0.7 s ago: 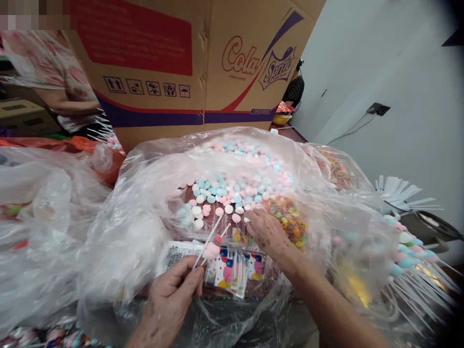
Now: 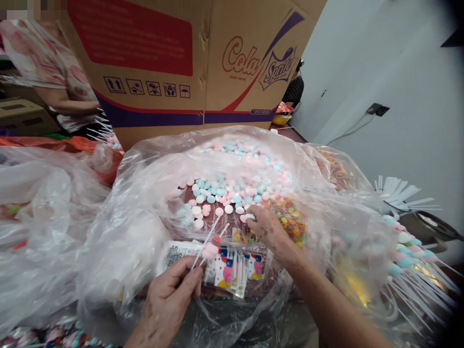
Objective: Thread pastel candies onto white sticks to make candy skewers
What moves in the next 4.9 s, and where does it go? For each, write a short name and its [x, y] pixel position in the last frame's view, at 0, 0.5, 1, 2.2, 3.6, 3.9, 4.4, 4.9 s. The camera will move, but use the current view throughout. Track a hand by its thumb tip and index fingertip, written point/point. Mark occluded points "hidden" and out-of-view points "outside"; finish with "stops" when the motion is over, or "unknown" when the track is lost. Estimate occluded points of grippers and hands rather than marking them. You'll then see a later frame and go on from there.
white stick with pink candies and a red ring: [213, 246] [214, 248] [214, 249] [223, 250] [228, 249] [226, 250] [222, 246] [224, 252]
thin white stick: [205, 243] [206, 244] [207, 244] [218, 244] [223, 243] [222, 241] [216, 237] [219, 241]
pale pinkish-white round candy: [244, 218] [240, 223] [243, 223] [244, 221] [235, 229] [233, 236] [228, 234] [230, 239]
white round candy: [250, 217] [244, 219] [250, 217] [247, 218] [239, 225] [236, 232] [231, 229] [234, 233]
left hand: [202, 268]/[204, 281] [203, 269]/[204, 284] [203, 269]/[204, 284] [209, 269]/[206, 289] [218, 268]/[225, 268] [216, 264]/[223, 267] [217, 262]/[218, 276] [219, 268]/[218, 283]
right hand: [248, 219]/[245, 220] [246, 222]/[238, 220] [249, 220]/[244, 219] [245, 220]/[240, 219] [241, 232]/[233, 219] [241, 241]/[228, 226] [257, 239]/[246, 225] [282, 239]/[271, 230]

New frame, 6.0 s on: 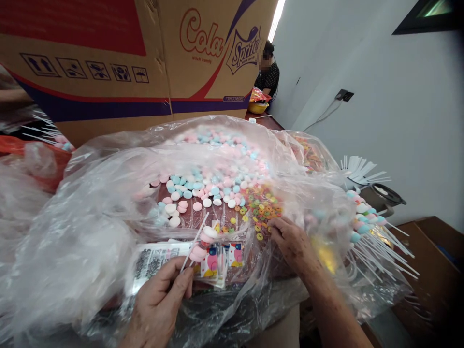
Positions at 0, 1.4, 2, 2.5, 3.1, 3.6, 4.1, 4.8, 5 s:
white stick with pink candies and a red ring: [200, 251] [204, 252] [226, 259] [226, 261] [225, 264] [223, 262] [209, 255] [193, 257] [195, 256]
thin white stick: [195, 241] [200, 244] [226, 251] [227, 253] [226, 254] [226, 249] [207, 246] [190, 247] [192, 247]
pale pinkish-white round candy: [207, 238] [212, 240] [235, 250] [235, 253] [234, 254] [233, 254] [218, 244] [201, 246] [203, 246]
white round candy: [210, 232] [216, 234] [239, 245] [240, 248] [239, 250] [238, 249] [222, 239] [206, 239] [207, 239]
orange gummy ring: hidden [258, 229] [255, 233] [247, 241] [247, 244] [244, 245] [226, 234] [211, 231] [212, 232]
left hand: [191, 267]/[196, 274] [195, 269]/[197, 285] [212, 274]/[216, 285] [214, 275]/[215, 293] [212, 276]/[212, 294] [209, 273]/[210, 293] [195, 271]/[194, 297] [179, 276]/[183, 291] [179, 275]/[182, 293]
right hand: [270, 227]/[267, 233] [266, 234]/[255, 232] [260, 240]/[251, 239] [251, 244]/[241, 249] [247, 246]/[238, 244] [244, 248]/[242, 247] [231, 228]/[223, 228] [217, 194]/[215, 190] [215, 197]/[213, 194]

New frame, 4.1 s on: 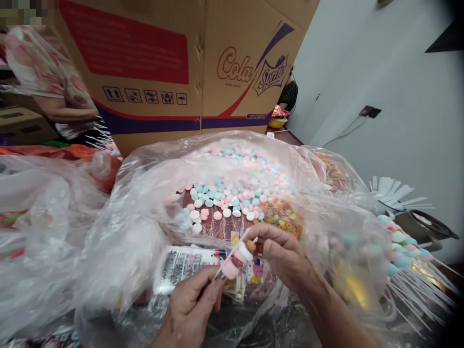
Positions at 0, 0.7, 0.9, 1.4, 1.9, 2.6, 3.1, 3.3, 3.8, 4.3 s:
white stick with pink candies and a red ring: [233, 265] [216, 265] [218, 264] [216, 264] [212, 263] [212, 263] [215, 264] [215, 263] stops
thin white stick: [231, 255] [213, 255] [215, 255] [213, 254] [207, 253] [208, 254] [210, 253] [211, 252] stops
pale pinkish-white round candy: [241, 255] [224, 255] [226, 255] [223, 252] [220, 251] [220, 251] [222, 251] stops
white round candy: [245, 250] [229, 249] [230, 249] [228, 247] [224, 246] [224, 246] [226, 246] stops
orange gummy ring: [251, 246] [234, 241] [235, 242] [233, 239] stops
blue round candy: hidden hidden hidden [248, 225] [243, 222] [243, 222] [244, 224] [243, 224] [240, 233] [234, 234]
blue round candy: hidden hidden hidden hidden [246, 212] [246, 217] [246, 221] [244, 221] [243, 226] [236, 230]
left hand: [219, 279]/[217, 305] [204, 281]/[206, 298] [204, 280]/[205, 299] [204, 279]/[203, 301] [201, 279]/[205, 291] [200, 280]/[204, 292] [201, 280]/[204, 291] [204, 279]/[206, 293] [207, 276]/[205, 296] [205, 276]/[208, 289]
right hand: [257, 240]/[247, 239] [237, 205]/[235, 201] [235, 208]/[233, 205] [248, 229]/[245, 227] [246, 216]/[237, 213] [254, 225]/[246, 227] [249, 226]/[243, 224] [249, 225]/[243, 222] [243, 231]/[244, 225] [237, 235]/[228, 224]

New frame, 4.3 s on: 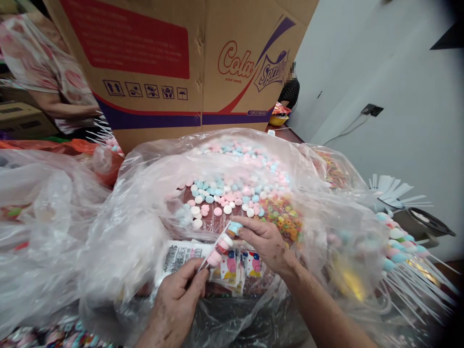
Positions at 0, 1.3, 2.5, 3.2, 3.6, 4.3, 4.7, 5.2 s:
white stick with pink candies and a red ring: [217, 255] [243, 246] hidden hidden hidden hidden hidden hidden
thin white stick: [215, 246] hidden hidden [203, 243] [206, 244] [208, 244] [211, 245] [214, 245]
pale pinkish-white round candy: [223, 244] [248, 239] hidden hidden hidden hidden hidden hidden
white round candy: [227, 239] [250, 233] hidden hidden hidden hidden hidden hidden
orange gummy ring: [231, 234] [252, 228] hidden hidden hidden hidden hidden hidden
blue round candy: [234, 229] [261, 223] hidden hidden hidden hidden hidden hidden
blue round candy: [236, 225] [256, 219] hidden hidden hidden hidden hidden hidden
right hand: [237, 230]/[228, 220] [245, 242]/[249, 209] [372, 213]/[365, 198] [238, 220]/[236, 224] [240, 220]/[235, 218] [252, 228]/[247, 232] [251, 221]/[246, 224] [246, 224]/[243, 230]

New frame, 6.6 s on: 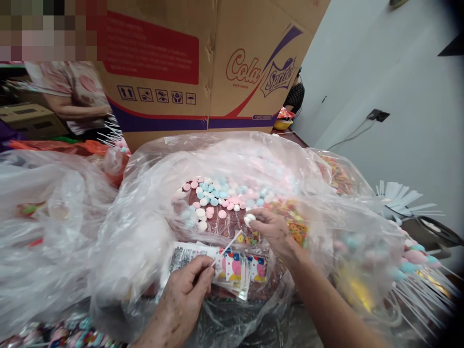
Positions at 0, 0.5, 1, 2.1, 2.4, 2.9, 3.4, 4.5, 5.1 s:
thin white stick: [227, 247] [227, 246] [228, 247] [224, 249] [223, 244] [213, 247] [207, 245] [220, 252] [224, 253]
white round candy: [248, 221] [242, 227] [243, 225] [231, 236] [222, 242] [213, 247] [208, 244] [221, 249] [225, 251]
white round candy: [251, 217] [246, 222] [246, 220] [233, 233] [225, 239] [216, 242] [210, 239] [224, 246] [228, 247]
left hand: [213, 268]/[215, 281] [216, 263]/[217, 277] [217, 264]/[217, 281] [217, 263]/[220, 278] [215, 262]/[220, 270] [204, 268]/[206, 282] [199, 264]/[201, 275] [212, 274]/[208, 276] [217, 274]/[214, 278]
right hand: [248, 221]/[243, 217] [246, 227]/[243, 216] [246, 226]/[244, 214] [238, 240]/[223, 228] [230, 242]/[216, 231] [218, 206]/[213, 208] [221, 219]/[214, 224] [282, 244]/[283, 252] [289, 256]/[286, 262]

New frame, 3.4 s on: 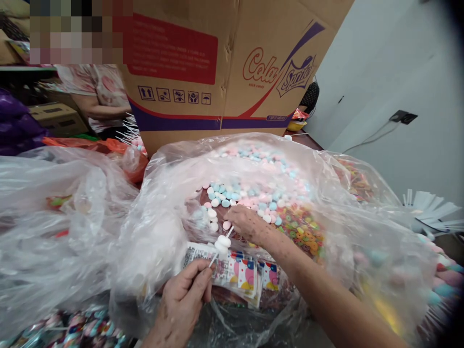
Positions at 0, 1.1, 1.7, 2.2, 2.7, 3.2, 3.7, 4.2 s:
thin white stick: [221, 247] [233, 255] [238, 257] [244, 265] [258, 272] [259, 274] [261, 268] [263, 268]
white round candy: [221, 246] [235, 253] [240, 255] [247, 261] [259, 270] [260, 272] [262, 266] [263, 268]
white round candy: [224, 242] [238, 249] [242, 251] [251, 256] [264, 267] [265, 268] [268, 263] [268, 264]
yellow gummy ring: hidden [297, 266] [297, 266] [293, 260] [288, 252] [280, 259] [280, 255] [280, 260]
left hand: [213, 267]/[214, 278] [226, 278]/[221, 279] [232, 279]/[227, 282] [236, 284]/[235, 289] [242, 288]/[244, 303] [244, 286]/[243, 306] [247, 284]/[246, 306] [246, 284]/[248, 302]
right hand: [233, 221]/[226, 225] [297, 251]/[298, 260] [305, 265]/[301, 271] [301, 271]/[297, 281] [291, 254]/[294, 250] [281, 265]/[280, 255] [285, 254]/[280, 250] [292, 259]/[282, 246]

